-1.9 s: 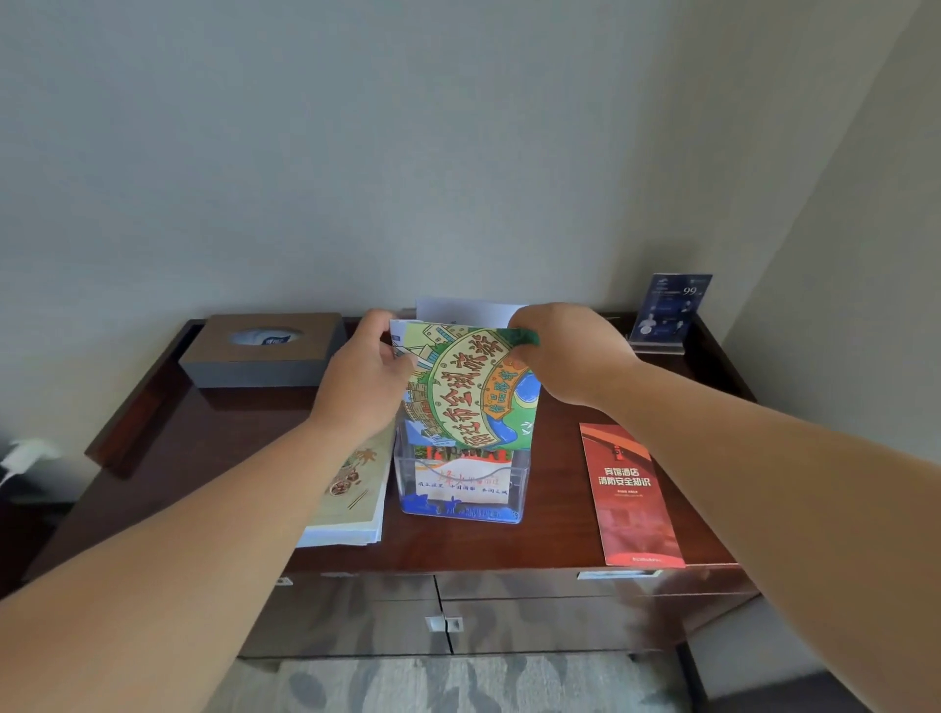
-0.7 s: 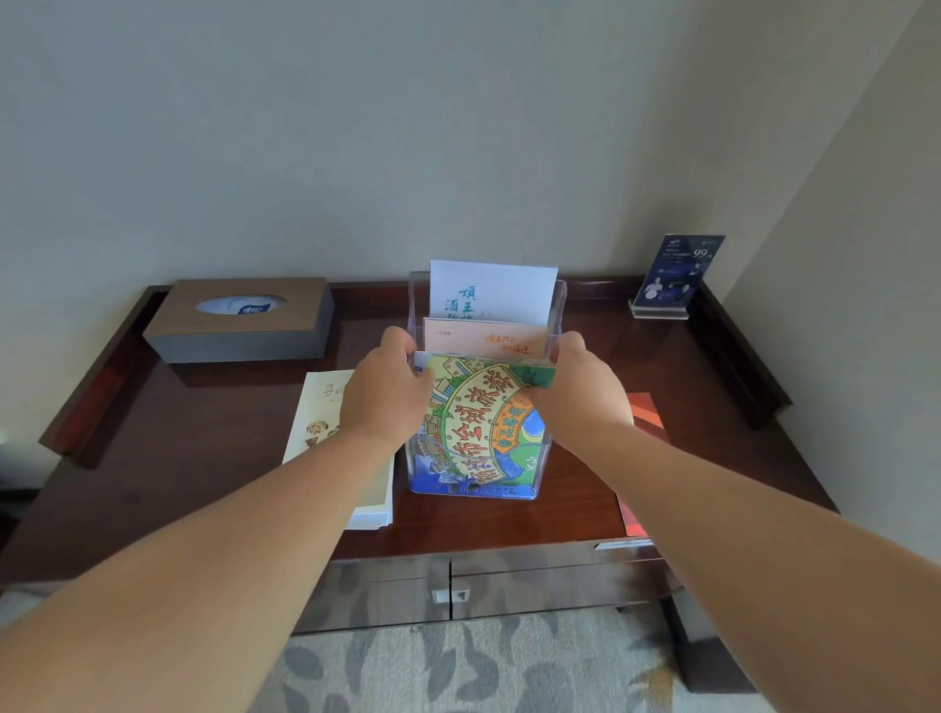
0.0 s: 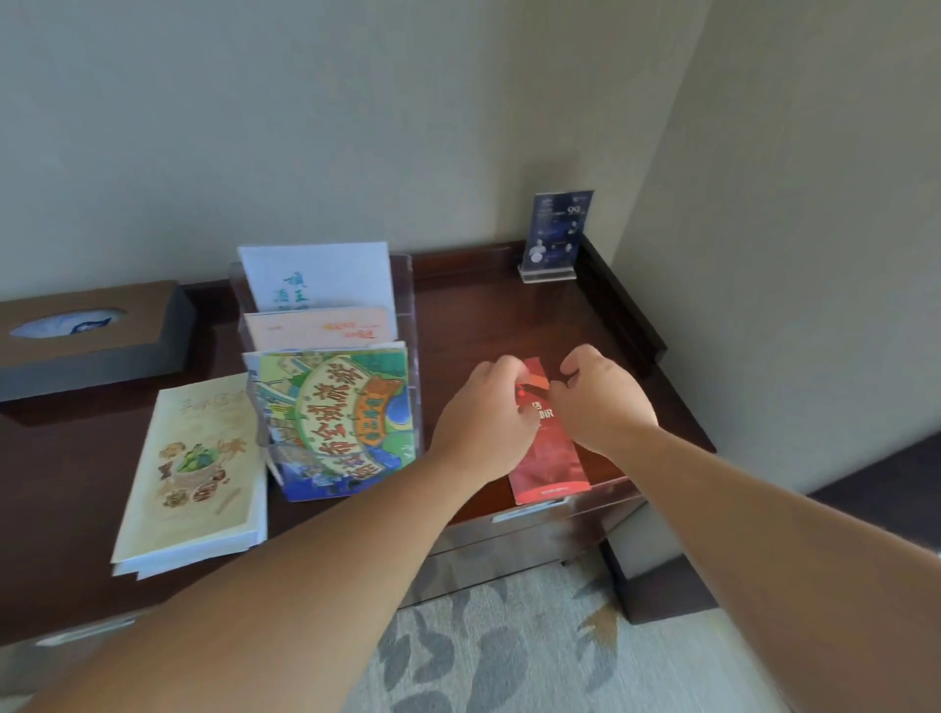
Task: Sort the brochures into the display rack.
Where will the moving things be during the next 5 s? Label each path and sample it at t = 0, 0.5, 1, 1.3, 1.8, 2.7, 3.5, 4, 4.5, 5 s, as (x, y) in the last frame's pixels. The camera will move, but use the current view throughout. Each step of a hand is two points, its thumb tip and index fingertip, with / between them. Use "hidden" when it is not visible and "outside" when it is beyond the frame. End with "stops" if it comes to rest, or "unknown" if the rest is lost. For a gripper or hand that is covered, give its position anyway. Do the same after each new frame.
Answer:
red fire safety leaflet: (544, 435) (534, 426) (547, 419) (526, 350) (302, 307) (334, 414) stops
left hand: (525, 398)/(527, 374) (503, 409)/(505, 405) (514, 416)/(525, 410) (488, 350)/(493, 351) (242, 297)/(251, 313) (277, 377)/(279, 385) (259, 370)/(262, 384) (93, 445)/(101, 461) (121, 485)/(111, 490) (153, 454)/(136, 467)
right hand: (556, 381)/(561, 370) (557, 400)/(553, 419) (564, 407)/(560, 422) (560, 338)/(556, 335) (371, 295)/(366, 294) (393, 376)/(390, 393) (391, 377)/(392, 394) (219, 440)/(218, 449) (188, 491)/(240, 455) (196, 497)/(235, 491)

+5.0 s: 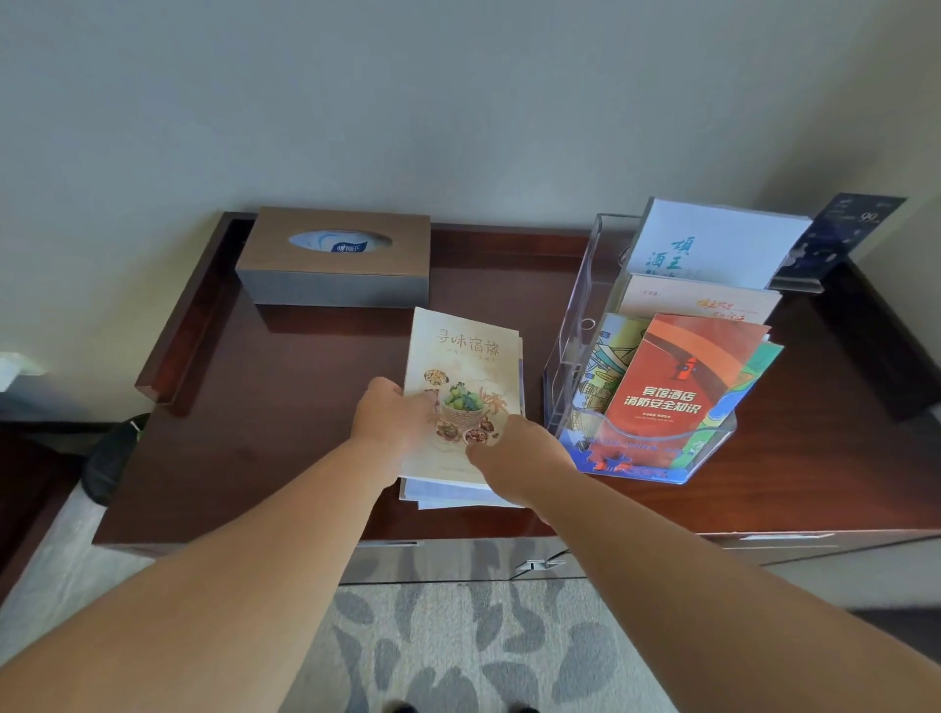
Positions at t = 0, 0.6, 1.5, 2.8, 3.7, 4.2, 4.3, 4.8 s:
cream food guide booklet: (462, 397) (541, 114) (771, 115) (736, 175) stops
brochure bundle with wine jar cover: hidden (470, 421) (470, 421) (470, 421) (468, 410) (457, 414) (459, 413) (446, 416)
left hand: (430, 389)/(410, 398) (452, 85)/(454, 64) (683, 95)/(704, 75) (560, 131)/(544, 163) (410, 414)/(406, 424) (408, 400)/(405, 414) (413, 397)/(408, 408) (403, 410)/(403, 413)
right hand: (478, 443)/(497, 443) (617, 118)/(625, 122) (830, 130)/(814, 138) (828, 46)/outside (479, 430)/(503, 414) (481, 429)/(499, 414) (480, 430)/(500, 413) (468, 440)/(488, 405)

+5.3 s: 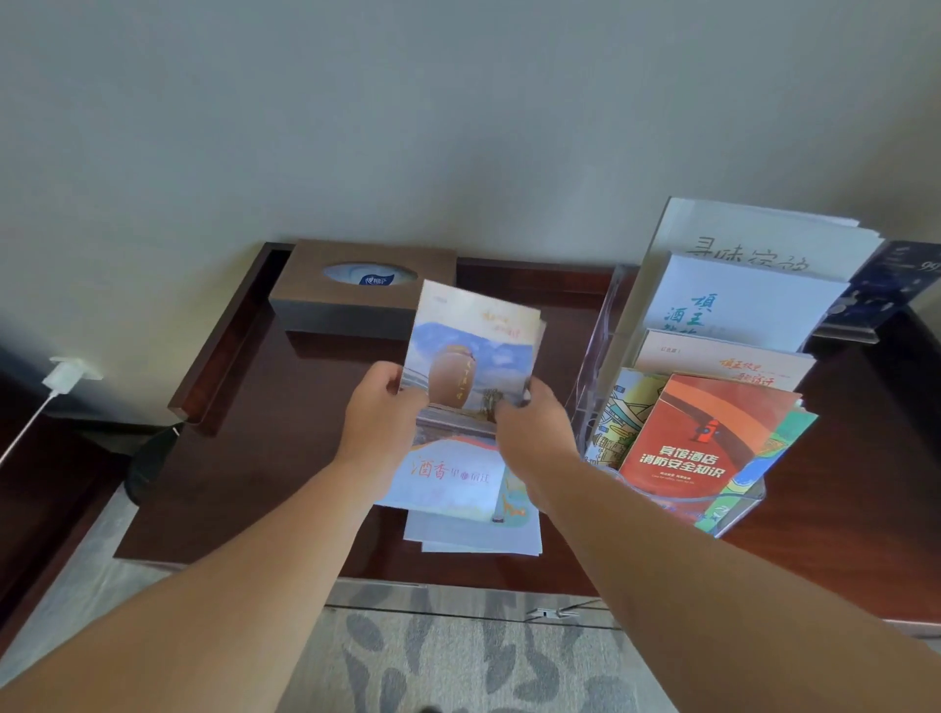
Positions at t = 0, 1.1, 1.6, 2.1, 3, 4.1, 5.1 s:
brochure bundle with wine jar cover: (463, 400) (645, 44) (868, 146) (821, 232) (739, 306) (730, 309) (749, 309)
left hand: (415, 395)/(418, 392) (534, 80)/(542, 73) (747, 148)/(749, 148) (726, 222)/(774, 199) (648, 299)/(653, 312) (649, 282)/(649, 302) (612, 227)/(610, 231)
right hand: (513, 403)/(505, 386) (746, 70)/(737, 99) outside/(929, 180) (886, 240)/(853, 243) (787, 335)/(779, 352) (789, 358)/(780, 344) (849, 257)/(848, 251)

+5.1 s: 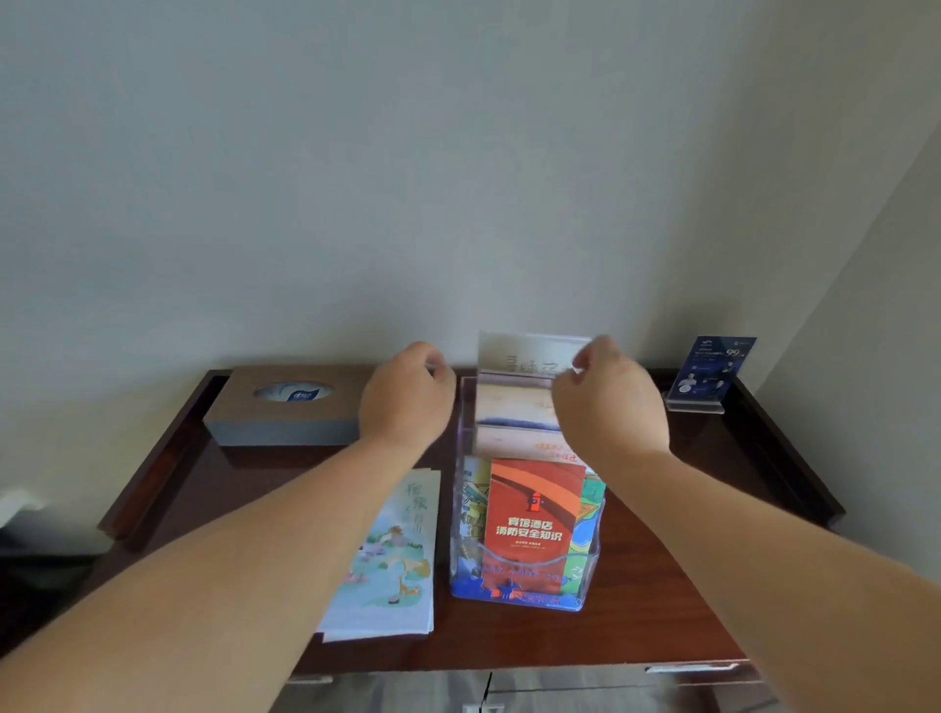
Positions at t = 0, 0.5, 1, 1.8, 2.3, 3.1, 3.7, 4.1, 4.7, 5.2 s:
pale blue illustrated booklet: (390, 556) (370, 539) (379, 543) (428, 282) (556, 286) (542, 362) stops
green landscape photo leaflet: hidden hidden hidden (389, 550) (389, 550) (389, 550) (389, 550) (376, 554) (378, 557) (343, 443)
left hand: (434, 358)/(440, 359) (323, 527)/(320, 530) (344, 518)/(331, 529) (371, 268)/(373, 252) (499, 270)/(506, 262) (472, 356)/(480, 364) (383, 419)/(382, 429) (339, 525)/(329, 518) (330, 526)/(337, 526) (289, 421)/(305, 409)
right hand: (575, 371)/(576, 367) (365, 557)/(394, 537) (382, 545)/(418, 539) (498, 276)/(492, 270) (620, 284)/(611, 280) (604, 372)/(597, 364) (439, 376)/(430, 353) (387, 531)/(384, 535) (393, 520)/(394, 532) (388, 440)/(383, 451)

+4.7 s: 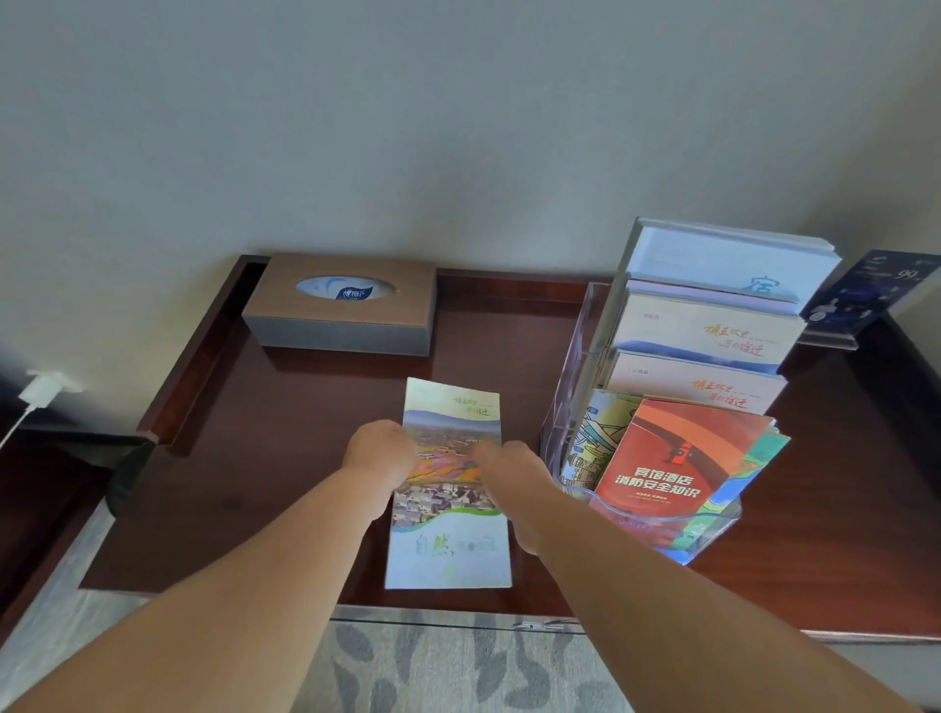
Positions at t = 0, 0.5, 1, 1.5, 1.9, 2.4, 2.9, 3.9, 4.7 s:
green landscape photo leaflet: (448, 482) (428, 358) (711, 133) (718, 264) (681, 321) (679, 322) (674, 320) (675, 319) (677, 327)
left hand: (398, 447)/(407, 448) (366, 326)/(391, 312) (630, 100)/(640, 99) (671, 236)/(686, 244) (643, 290)/(629, 269) (661, 260)/(649, 250) (644, 258)/(661, 272) (638, 302)/(658, 316) (634, 259)/(639, 322)
right hand: (478, 450)/(478, 463) (496, 360)/(495, 376) (878, 143)/(860, 150) (837, 287)/(811, 302) (805, 337)/(798, 329) (775, 334)/(777, 298) (757, 339)/(776, 295) (760, 338)/(758, 306) (737, 373)/(767, 323)

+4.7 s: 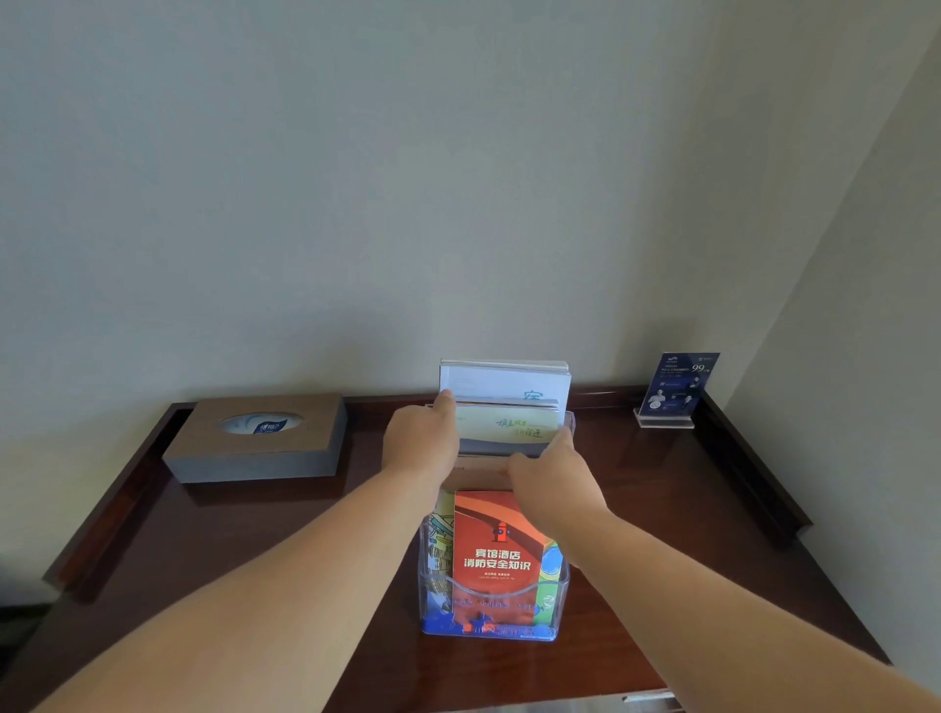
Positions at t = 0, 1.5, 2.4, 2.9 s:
green landscape photo leaflet: (503, 429) (494, 344) stops
clear acrylic tiered display rack: (496, 531) (497, 527) (492, 450) (498, 410)
left hand: (440, 388)/(439, 432) (402, 476)/(402, 508) (423, 446)/(445, 463) (438, 408)/(455, 421)
right hand: (523, 461)/(550, 421) (578, 480)/(582, 480) (560, 416)/(529, 450) (558, 377)/(533, 410)

